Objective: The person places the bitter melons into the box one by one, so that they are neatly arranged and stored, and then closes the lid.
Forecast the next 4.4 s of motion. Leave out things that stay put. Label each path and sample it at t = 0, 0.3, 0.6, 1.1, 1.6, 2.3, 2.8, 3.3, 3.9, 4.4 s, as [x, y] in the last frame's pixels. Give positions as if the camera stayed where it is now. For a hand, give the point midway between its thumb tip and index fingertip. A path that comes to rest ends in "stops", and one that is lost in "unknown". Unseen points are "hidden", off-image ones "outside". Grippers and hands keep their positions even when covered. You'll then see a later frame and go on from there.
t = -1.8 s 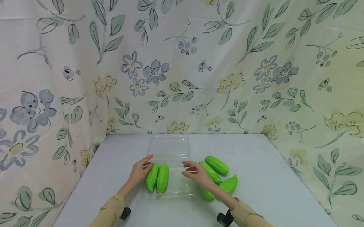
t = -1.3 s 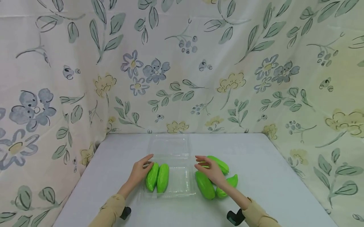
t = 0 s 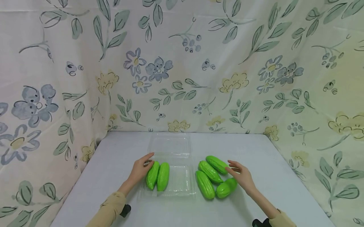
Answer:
right hand: [227, 165] [234, 167] [236, 171] [232, 178] stops

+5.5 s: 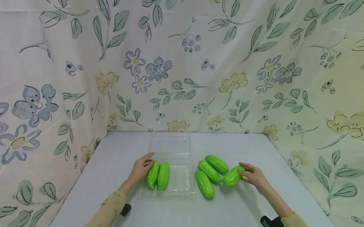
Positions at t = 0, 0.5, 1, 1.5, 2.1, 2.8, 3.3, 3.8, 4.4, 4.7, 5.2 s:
green bitter melon: [233, 176] [235, 171] [237, 165] [234, 164] [226, 163] [213, 165] [205, 166] [198, 165] [190, 166] [187, 165] [182, 166]
right hand: [239, 169] [241, 164] [243, 159] [240, 157] [232, 156] [219, 157] [211, 157] [203, 157] [195, 157] [192, 157] [187, 157]

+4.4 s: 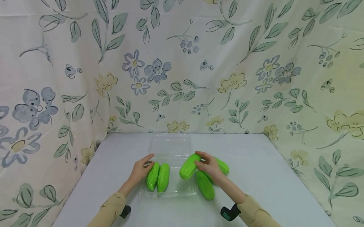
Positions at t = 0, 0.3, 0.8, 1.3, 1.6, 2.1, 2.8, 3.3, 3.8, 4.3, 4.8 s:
green bitter melon: [189, 166] [187, 166] [182, 167] [179, 170] [177, 172] [176, 175] stops
right hand: [194, 158] [191, 158] [186, 158] [182, 161] [180, 162] [178, 166] [176, 169] stops

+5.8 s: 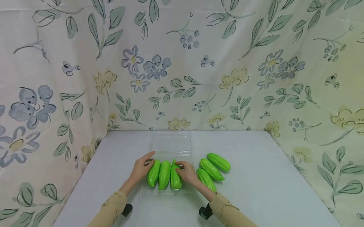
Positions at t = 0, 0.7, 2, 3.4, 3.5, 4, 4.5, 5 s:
right hand: [174, 168] [175, 168] [176, 167] [194, 159] [196, 159] [208, 158] [220, 160] [231, 160]

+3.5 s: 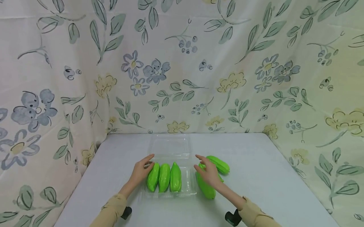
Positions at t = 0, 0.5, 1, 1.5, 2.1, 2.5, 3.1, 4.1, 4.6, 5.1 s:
right hand: [195, 161] [207, 159] [219, 162] [230, 162] [232, 165] [229, 165] [226, 165] stops

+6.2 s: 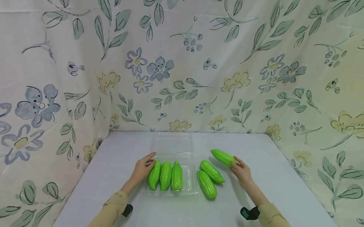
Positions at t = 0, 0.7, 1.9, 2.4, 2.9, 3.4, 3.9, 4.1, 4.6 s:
green bitter melon: [224, 158] [224, 154] [212, 155] [205, 158] [200, 161] [199, 164] [197, 168] [196, 171] [194, 176]
right hand: [233, 160] [233, 154] [224, 152] [215, 155] [209, 157] [208, 159] [206, 162] [204, 163] [200, 167]

